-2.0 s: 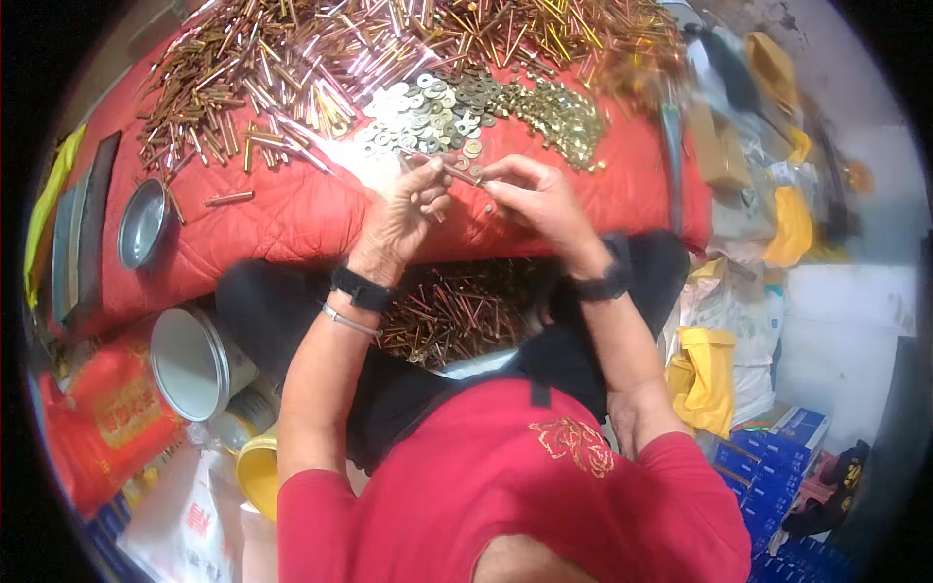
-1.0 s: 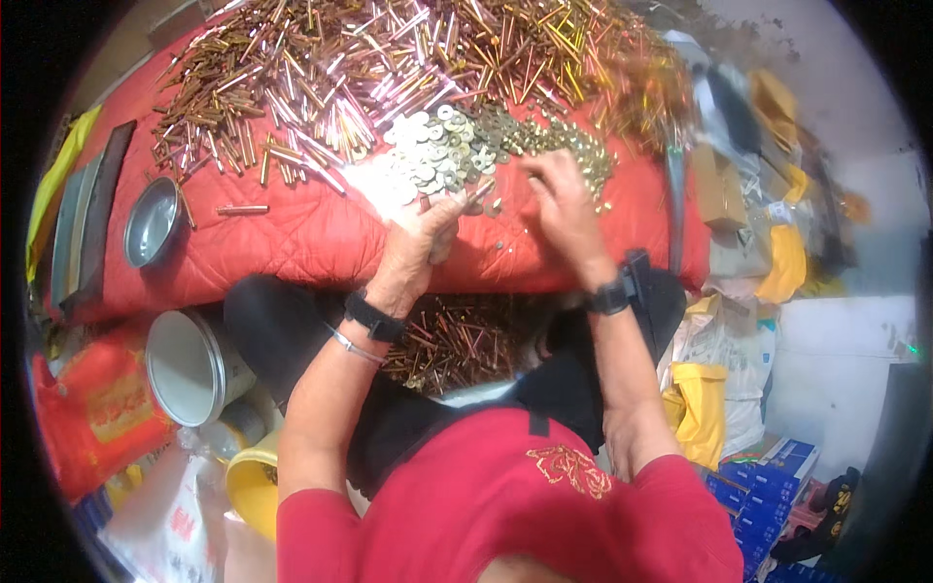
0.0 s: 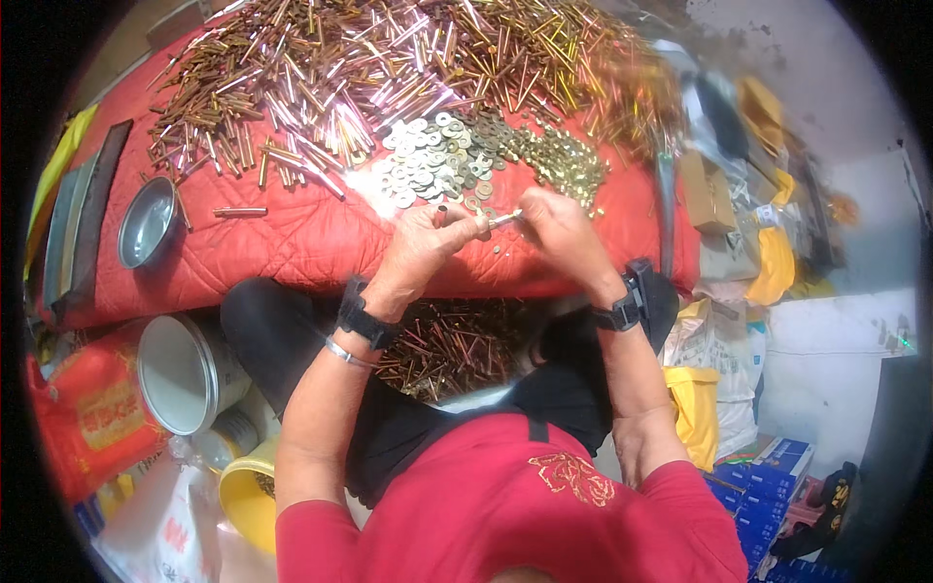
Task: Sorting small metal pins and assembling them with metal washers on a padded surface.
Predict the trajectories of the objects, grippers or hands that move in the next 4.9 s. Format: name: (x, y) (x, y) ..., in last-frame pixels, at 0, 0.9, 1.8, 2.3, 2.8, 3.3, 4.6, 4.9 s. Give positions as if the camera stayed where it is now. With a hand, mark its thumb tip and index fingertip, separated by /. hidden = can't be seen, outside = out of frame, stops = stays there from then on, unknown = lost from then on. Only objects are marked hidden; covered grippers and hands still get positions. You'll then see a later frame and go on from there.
copper-colored metal sleeve: (497, 222) (488, 221) (488, 234) (485, 331) hidden hidden hidden hidden
copper-colored metal sleeve: (442, 213) (435, 214) (434, 220) (446, 220) (438, 198) (433, 199) (443, 194) (469, 209)
brass threaded pin: hidden hidden hidden hidden hidden (544, 194) (513, 205) (502, 199)
left hand: (485, 222)/(483, 232) (477, 218)/(477, 234) (472, 226)/(468, 240) (477, 252)/(479, 246) (462, 234)/(491, 214) (459, 234)/(483, 220) (436, 193)/(444, 188) (459, 206)/(463, 211)
right hand: (517, 205)/(513, 205) (510, 200)/(514, 162) (494, 213)/(491, 187) (589, 156)/(589, 149) (620, 154)/(623, 149) (565, 180)/(562, 182) (518, 209)/(511, 200) (517, 200)/(507, 190)

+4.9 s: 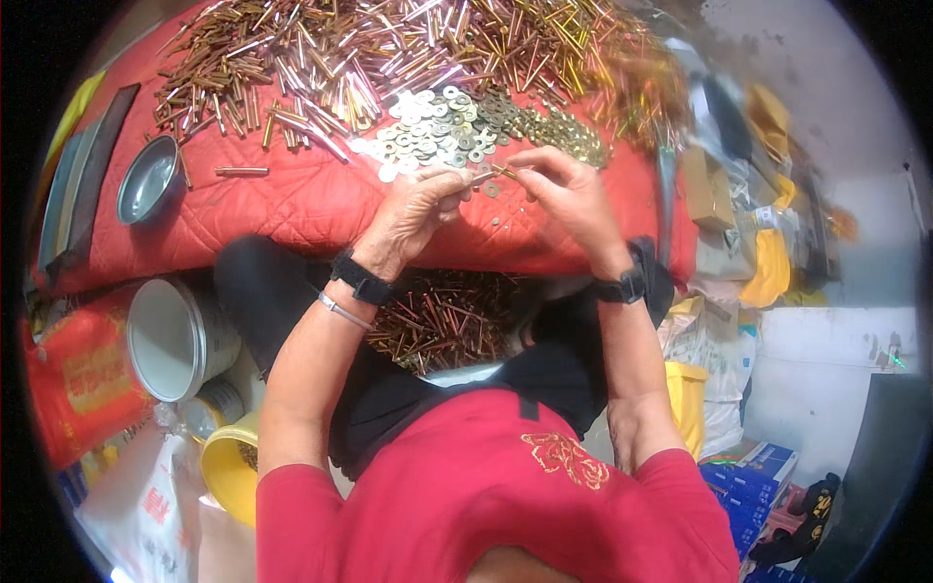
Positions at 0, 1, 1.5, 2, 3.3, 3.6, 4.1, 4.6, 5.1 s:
copper-colored metal sleeve: (472, 179) (458, 175) (408, 168) (451, 176) (495, 209) (507, 204) stops
brass threaded pin: (506, 172) (482, 188) (414, 202) hidden hidden hidden hidden hidden hidden
left hand: (463, 176)/(467, 181) (438, 157)/(439, 156) (401, 146)/(418, 144) (450, 179)/(458, 173) (484, 203)/(491, 220) (497, 203)/(498, 213) (501, 208)/(501, 209) (492, 201)/(488, 209) (492, 204)/(489, 212)
right hand: (521, 173)/(512, 163) (492, 133)/(479, 134) (485, 180)/(490, 172) (499, 183)/(497, 182) (527, 200)/(524, 194) (532, 192)/(527, 191) (530, 194)/(530, 221) (518, 202)/(525, 207) (526, 189)/(530, 195)

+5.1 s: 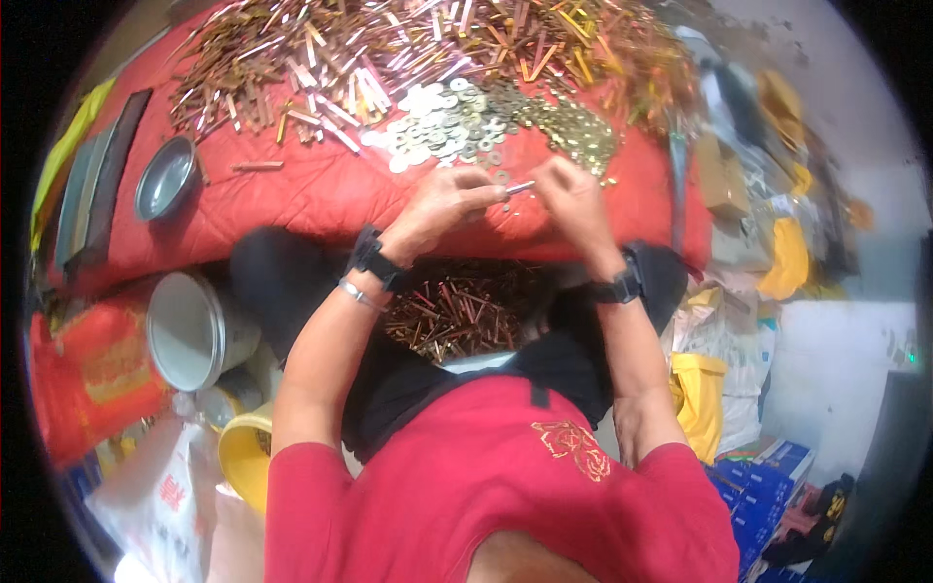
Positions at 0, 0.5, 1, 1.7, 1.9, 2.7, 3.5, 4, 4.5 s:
copper-colored metal sleeve: (515, 189) (513, 193) (518, 193) (485, 233) hidden hidden hidden hidden hidden
copper-colored metal sleeve: hidden hidden hidden hidden hidden hidden (366, 120) (441, 144) (452, 151)
brass threaded pin: hidden hidden hidden hidden hidden hidden (524, 179) (510, 176) (504, 174)
left hand: (503, 191)/(501, 199) (509, 193)/(506, 200) (510, 195)/(506, 204) (505, 182)/(507, 200) (410, 103)/(374, 93) (370, 92)/(349, 80) (373, 82)/(376, 83) (428, 137)/(434, 132) (435, 146)/(436, 135)
right hand: (536, 176)/(541, 183) (529, 181)/(534, 188) (536, 178)/(541, 188) (558, 167)/(552, 187) (579, 155)/(581, 161) (606, 112)/(602, 106) (533, 187)/(533, 177) (517, 174)/(519, 173) (500, 159)/(501, 157)

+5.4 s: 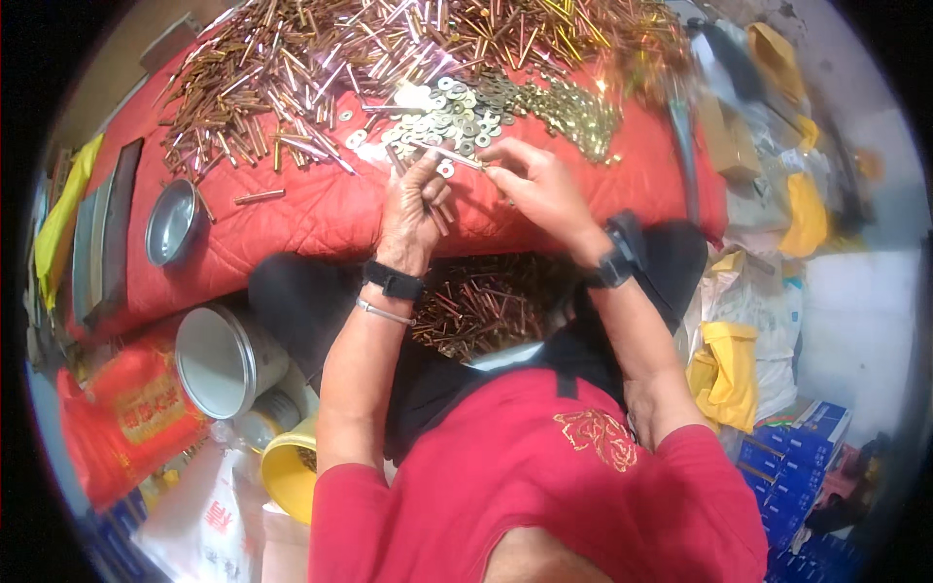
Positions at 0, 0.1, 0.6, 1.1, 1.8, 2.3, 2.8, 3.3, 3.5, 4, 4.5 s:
copper-colored metal sleeve: (453, 156) (449, 155) (425, 167) (450, 177) (487, 178) (485, 182) (484, 181) (481, 194) (479, 192) (471, 198) (500, 261)
bunch of copper-colored sleeves: (429, 207) (430, 207) (436, 219) (438, 214) (437, 202) (438, 202) (439, 202) (441, 208) (440, 206) (439, 213) (473, 213)
brass threaded pin: (487, 168) (474, 165) (419, 196) (435, 209) hidden hidden hidden hidden hidden hidden hidden
left hand: (430, 152)/(428, 149) (435, 153)/(436, 151) (413, 156)/(430, 155) (446, 161)/(460, 166) (476, 176)/(482, 188) (477, 174)/(481, 187) (478, 177)/(482, 191) (482, 182)/(486, 194) (481, 182)/(481, 195) (475, 183)/(478, 197) (495, 219)/(486, 230)
right hand: (491, 167)/(484, 160) (481, 147)/(479, 139) (555, 139)/(550, 130) (544, 133)/(540, 126) (512, 155)/(512, 159) (504, 151)/(492, 130) (506, 151)/(499, 117) (505, 157)/(501, 121) (501, 163)/(499, 129) (499, 162)/(489, 137) (539, 121)/(527, 119)

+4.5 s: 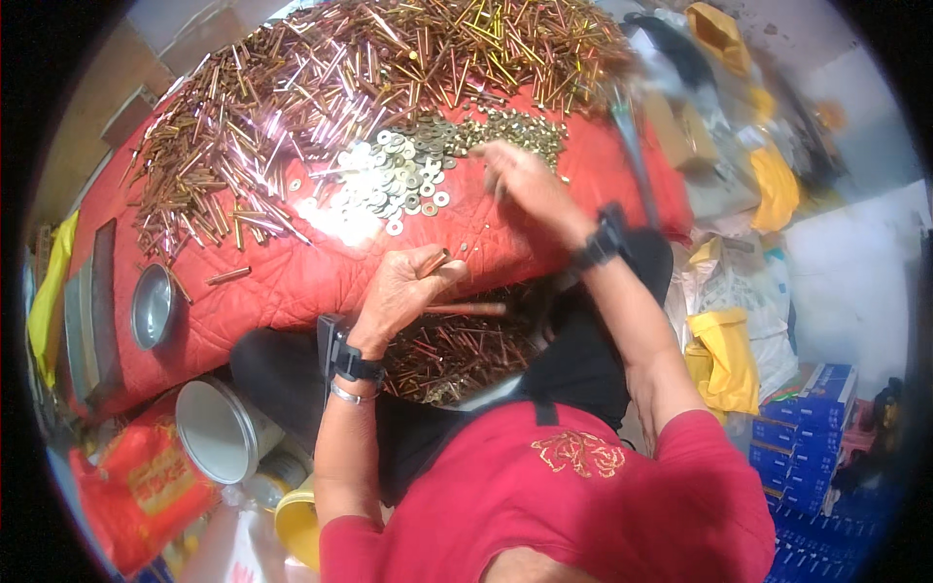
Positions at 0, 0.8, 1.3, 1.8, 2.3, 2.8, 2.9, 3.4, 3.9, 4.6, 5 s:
copper-colored metal sleeve: hidden (391, 231) (387, 230) (378, 243) (367, 222) (384, 212) (389, 210) (385, 214) (399, 218) (397, 229) (415, 226)
bunch of copper-colored sleeves: (430, 265) (383, 233) (375, 242) (362, 240) (361, 241) (365, 247) (367, 247) (358, 252) (393, 269) (383, 250) (388, 245)
brass threaded pin: hidden hidden hidden (456, 205) (463, 197) (450, 193) (449, 183) (424, 209) (409, 234) (390, 266) hidden
left hand: (452, 268)/(446, 280) (375, 219)/(382, 201) (356, 213)/(361, 206) (355, 206)/(366, 206) (346, 207)/(359, 202) (356, 207)/(367, 200) (367, 205)/(369, 202) (366, 214)/(363, 213) (394, 215)/(391, 220) (385, 214)/(404, 211) (410, 222)/(426, 227)
right hand: (484, 161)/(473, 160) (504, 105)/(507, 94) (487, 117)/(493, 118) (482, 205)/(474, 194) (481, 197)/(484, 194) (458, 186)/(444, 188) (469, 188)/(455, 188) (441, 213)/(429, 203) (400, 190)/(405, 177) (474, 170)/(473, 164) (438, 200)/(425, 195)

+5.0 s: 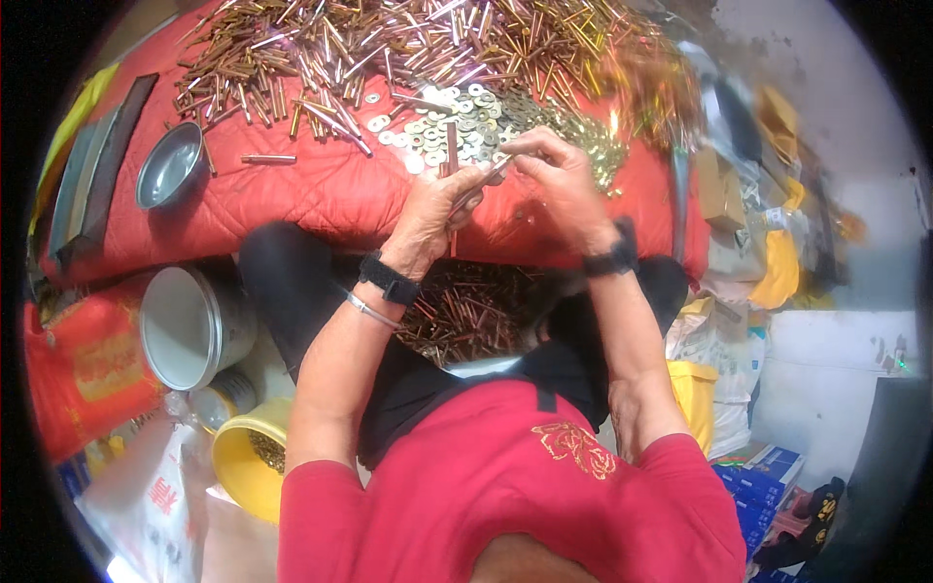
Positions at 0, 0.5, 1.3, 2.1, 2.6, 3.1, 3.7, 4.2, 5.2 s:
copper-colored metal sleeve: (485, 175) (490, 172) (511, 191) (496, 189) (493, 198) (493, 202) (514, 211) hidden hidden
bunch of copper-colored sleeves: (452, 184) (453, 182) (470, 177) (462, 190) (463, 193) (463, 197) (476, 196) (469, 166) (441, 181)
left hand: (484, 169)/(494, 180) (488, 169)/(494, 179) (503, 188)/(504, 200) (496, 181)/(499, 193) (495, 183)/(501, 197) (494, 182)/(499, 200) (506, 210)/(502, 223) (483, 167)/(489, 189) (454, 153)/(459, 148)
right hand: (516, 160)/(506, 151) (520, 157)/(518, 135) (532, 172)/(530, 191) (525, 166)/(523, 134) (520, 168)/(517, 140) (518, 171)/(507, 152) (527, 179)/(506, 167) (569, 97)/(569, 94) (513, 176)/(513, 172)

